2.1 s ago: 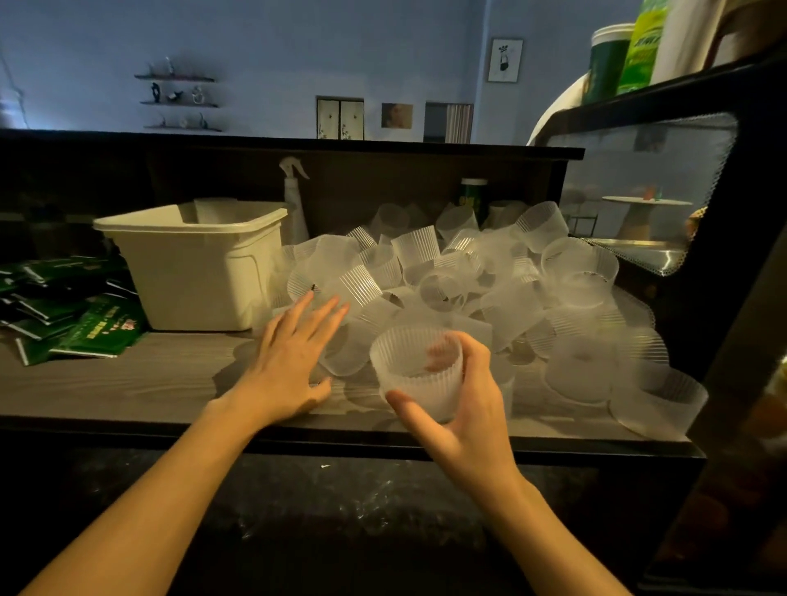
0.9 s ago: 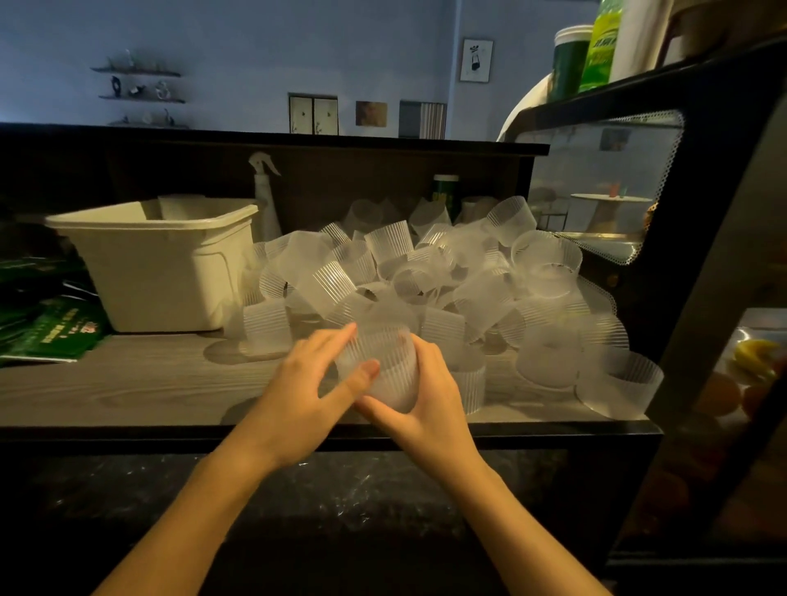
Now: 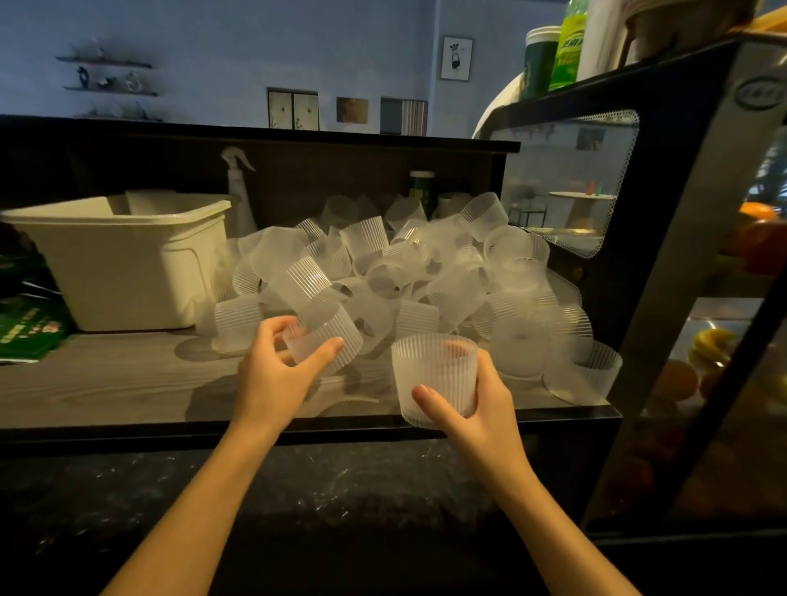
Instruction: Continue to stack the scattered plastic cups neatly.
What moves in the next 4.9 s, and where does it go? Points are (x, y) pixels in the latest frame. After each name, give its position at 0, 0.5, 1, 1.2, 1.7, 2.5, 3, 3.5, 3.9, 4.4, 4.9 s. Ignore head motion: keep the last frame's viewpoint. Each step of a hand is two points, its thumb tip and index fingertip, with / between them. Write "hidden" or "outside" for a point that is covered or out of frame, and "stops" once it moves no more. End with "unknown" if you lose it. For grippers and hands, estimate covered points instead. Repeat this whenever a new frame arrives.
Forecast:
stack of ribbed plastic cups: (435, 379) (426, 386) (428, 385) (424, 381) (505, 355) (490, 363) (448, 360) (427, 360) (492, 339) (486, 345) (452, 344)
ribbed translucent plastic cup: (323, 338) (354, 332) (413, 368) hidden hidden hidden hidden hidden hidden hidden hidden
ribbed translucent plastic cup: (433, 371) (433, 371) (433, 371) (433, 371) (433, 371) (368, 330) (347, 329) (414, 352) hidden hidden hidden
ribbed translucent plastic cup: hidden hidden hidden hidden hidden hidden hidden (375, 316) (375, 316) (401, 297) (395, 298)
left hand: (341, 342)/(303, 315) (367, 325)/(355, 287) (438, 349)/(425, 288) (406, 325)/(401, 280) (448, 373)/(402, 327) (346, 310)/(347, 311) (344, 326)/(309, 302) (428, 369)/(411, 306) (421, 338)/(404, 274) (410, 304)/(383, 271) (385, 289)/(371, 261)
right hand: (415, 391)/(441, 345) (400, 407)/(431, 345) (381, 414)/(413, 332) (391, 420)/(426, 342) (475, 361)/(515, 321) (464, 373)/(497, 330) (417, 387)/(460, 320) (393, 393)/(423, 323) (469, 337)/(487, 318) (464, 342)/(488, 321) (428, 371)/(467, 308)

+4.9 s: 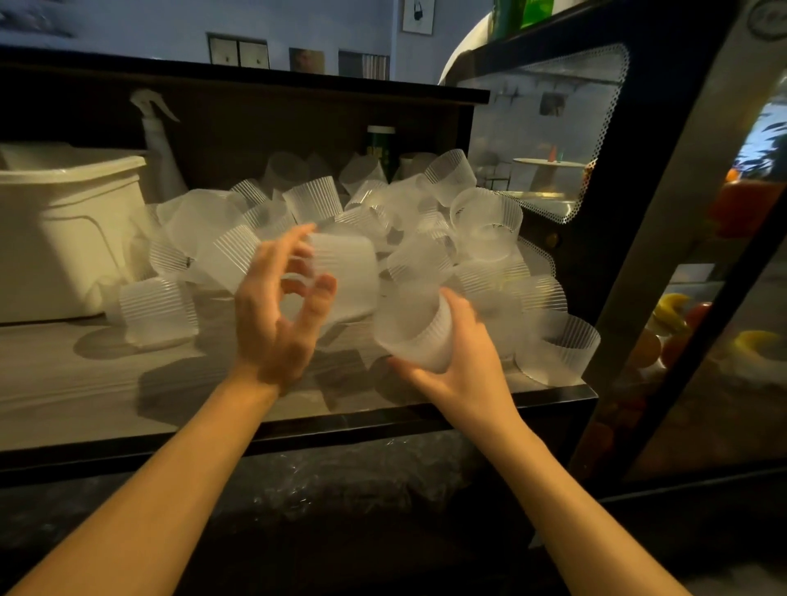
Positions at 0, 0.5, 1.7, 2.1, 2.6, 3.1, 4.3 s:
stack of ribbed plastic cups: (414, 327) (405, 337) (417, 330) (375, 320) (370, 292) (403, 286) (380, 299)
ribbed translucent plastic cup: (341, 276) (385, 323) hidden hidden hidden hidden hidden
ribbed translucent plastic cup: hidden hidden (324, 287) (343, 262) hidden hidden hidden
ribbed translucent plastic cup: hidden hidden hidden hidden hidden (339, 276) (363, 233)
left hand: (328, 265)/(313, 229) (397, 341)/(398, 274) (316, 266)/(316, 267) (335, 277)/(323, 241) (327, 277)/(320, 246) (356, 276)/(327, 204) (360, 251)/(356, 205)
right hand: (387, 360)/(431, 284) (377, 374)/(416, 291) (384, 357)/(430, 303) (344, 350)/(390, 295) (345, 319)/(384, 285) (379, 291)/(410, 274) (350, 323)/(390, 282)

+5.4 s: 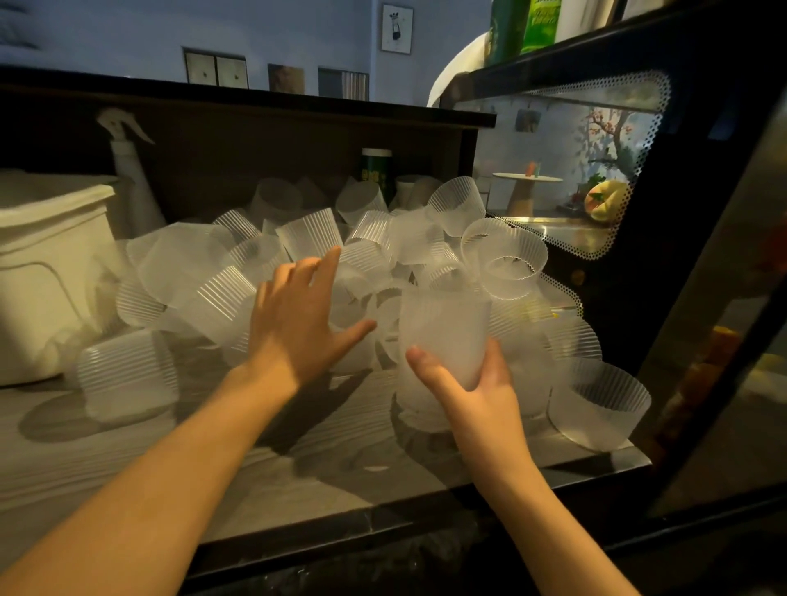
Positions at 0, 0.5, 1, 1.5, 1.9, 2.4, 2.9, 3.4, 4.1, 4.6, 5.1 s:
stack of ribbed plastic cups: (441, 354) (410, 352) (408, 351) (646, 462) (764, 537) (739, 535) (663, 487) (655, 419) (564, 395) (509, 384) (522, 383)
ribbed translucent plastic cup: (344, 295) (330, 276) (401, 319) hidden hidden hidden hidden hidden hidden hidden hidden
ribbed translucent plastic cup: (598, 403) (598, 403) (598, 403) (598, 403) (598, 403) (599, 371) (625, 436) hidden hidden hidden hidden
ribbed translucent plastic cup: hidden hidden hidden (460, 348) (460, 348) (460, 348) (460, 348) (460, 348) (451, 308) (444, 313) hidden
left hand: (378, 319)/(340, 244) (316, 245)/(346, 228) (369, 293)/(413, 266) (492, 353)/(478, 328) (665, 409)/(586, 339) (649, 373)/(597, 311) (674, 465)/(644, 379) (473, 376)/(474, 292) (453, 283)/(431, 281) (456, 286)/(464, 245) (481, 296)/(503, 270)
right hand: (415, 357)/(445, 327) (374, 393)/(427, 333) (373, 398)/(427, 320) (614, 504)/(651, 408) (716, 553)/(771, 481) (698, 551)/(739, 483) (623, 547)/(646, 437) (627, 432)/(648, 379) (539, 410)/(557, 350) (486, 430)/(507, 347) (506, 432)/(528, 351)

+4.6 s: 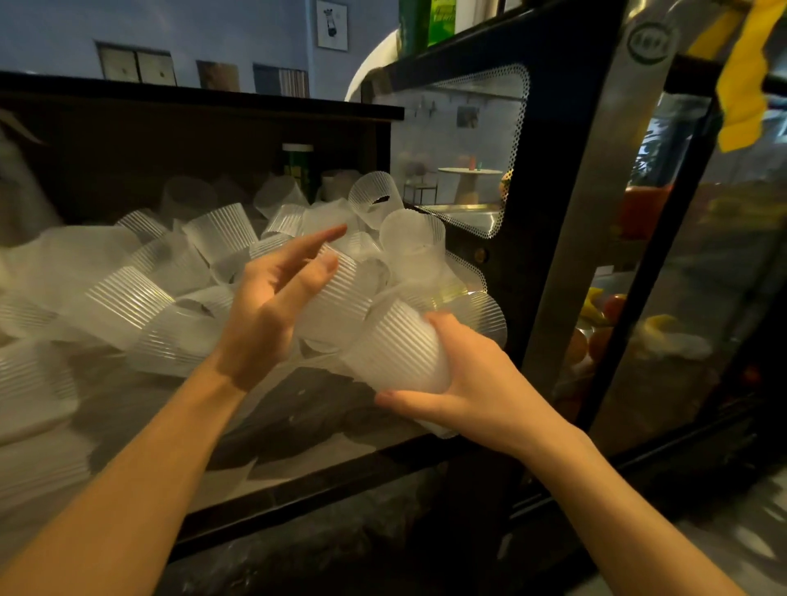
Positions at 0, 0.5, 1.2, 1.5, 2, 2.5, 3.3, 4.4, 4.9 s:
stack of ribbed plastic cups: (403, 356) (413, 353) (503, 355) (492, 350) (408, 351) (421, 334) (473, 339) (411, 334) (502, 355)
ribbed translucent plastic cup: hidden hidden (398, 344) (363, 299) (358, 330) hidden hidden hidden hidden
ribbed translucent plastic cup: (412, 242) (412, 242) (412, 242) (412, 242) (412, 242) (412, 242) (414, 235) (387, 277) hidden
left hand: (336, 267)/(354, 230) (353, 273)/(392, 251) (420, 352)/(388, 298) (381, 299)/(365, 274) (360, 291)/(380, 283) (363, 290)/(386, 250) (435, 242)/(387, 190) (399, 284)/(412, 238) (397, 286)/(403, 270)
right hand: (378, 399)/(407, 324) (394, 399)/(421, 325) (493, 365)/(502, 322) (476, 357)/(491, 325) (392, 397)/(418, 312) (392, 375)/(430, 309) (458, 343)/(478, 310) (382, 368)/(423, 303) (486, 365)/(500, 326)

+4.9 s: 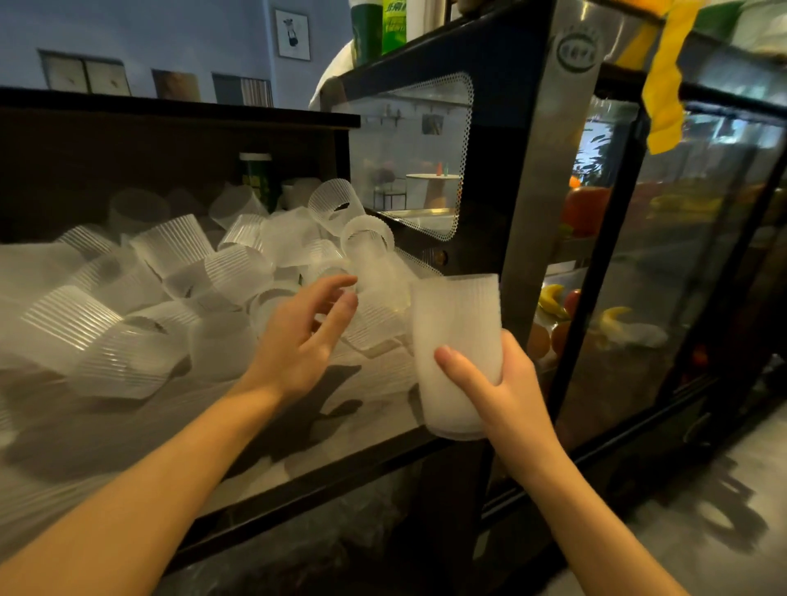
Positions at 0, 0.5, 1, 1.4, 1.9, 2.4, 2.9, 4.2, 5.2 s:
stack of ribbed plastic cups: (459, 353) (523, 372) (488, 370) (439, 342) (392, 306) (428, 312) (408, 318) (395, 317) (423, 326)
ribbed translucent plastic cup: (439, 326) (439, 326) (383, 267) (379, 254) hidden hidden hidden hidden hidden
ribbed translucent plastic cup: hidden hidden hidden hidden hidden (309, 289) (280, 260) hidden hidden
ribbed translucent plastic cup: hidden hidden hidden hidden hidden (354, 327) (354, 327) (354, 327) (282, 255)
left hand: (353, 291)/(361, 275) (468, 344)/(448, 278) (385, 251)/(366, 241) (368, 248)/(361, 226) (352, 271)/(360, 241) (344, 301)/(304, 245) (311, 266)/(272, 231) (276, 239)/(290, 219) (274, 245)/(298, 248)
right hand: (441, 364)/(457, 325) (500, 382)/(521, 345) (468, 385)/(493, 342) (416, 357)/(449, 319) (369, 331)/(404, 285) (413, 311)/(430, 294) (390, 329)/(417, 299) (374, 345)/(407, 296) (405, 346)/(434, 309)

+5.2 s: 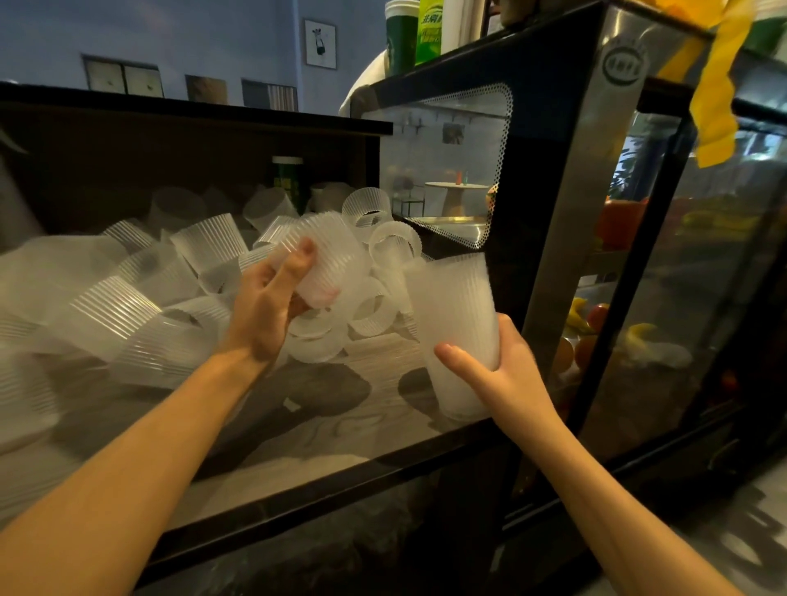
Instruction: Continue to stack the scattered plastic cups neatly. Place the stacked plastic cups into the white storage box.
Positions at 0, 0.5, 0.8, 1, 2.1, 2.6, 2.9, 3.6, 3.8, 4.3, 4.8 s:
stack of ribbed plastic cups: (455, 332) (388, 317) (379, 323) (380, 319) (418, 320) (410, 312) (364, 314) (343, 274) (273, 211) outside outside
ribbed translucent plastic cup: (323, 256) (338, 258) (326, 272) hidden hidden hidden hidden hidden hidden hidden hidden
ribbed translucent plastic cup: hidden hidden hidden hidden (332, 333) (301, 257) (309, 273) hidden hidden hidden hidden
left hand: (318, 246)/(335, 249) (344, 271)/(347, 233) (330, 282)/(339, 225) (347, 286)/(373, 242) (352, 337)/(333, 288) (307, 244)/(286, 230) (304, 252)/(306, 203) (251, 214)/(300, 222) (174, 181)/(243, 192) outside outside
right hand: (437, 351)/(465, 315) (370, 363)/(408, 301) (363, 368)/(396, 301) (362, 365)/(398, 303) (403, 333)/(432, 307) (383, 345)/(436, 293) (362, 367)/(398, 296) (325, 323)/(374, 251) (253, 262)/(305, 197) outside outside

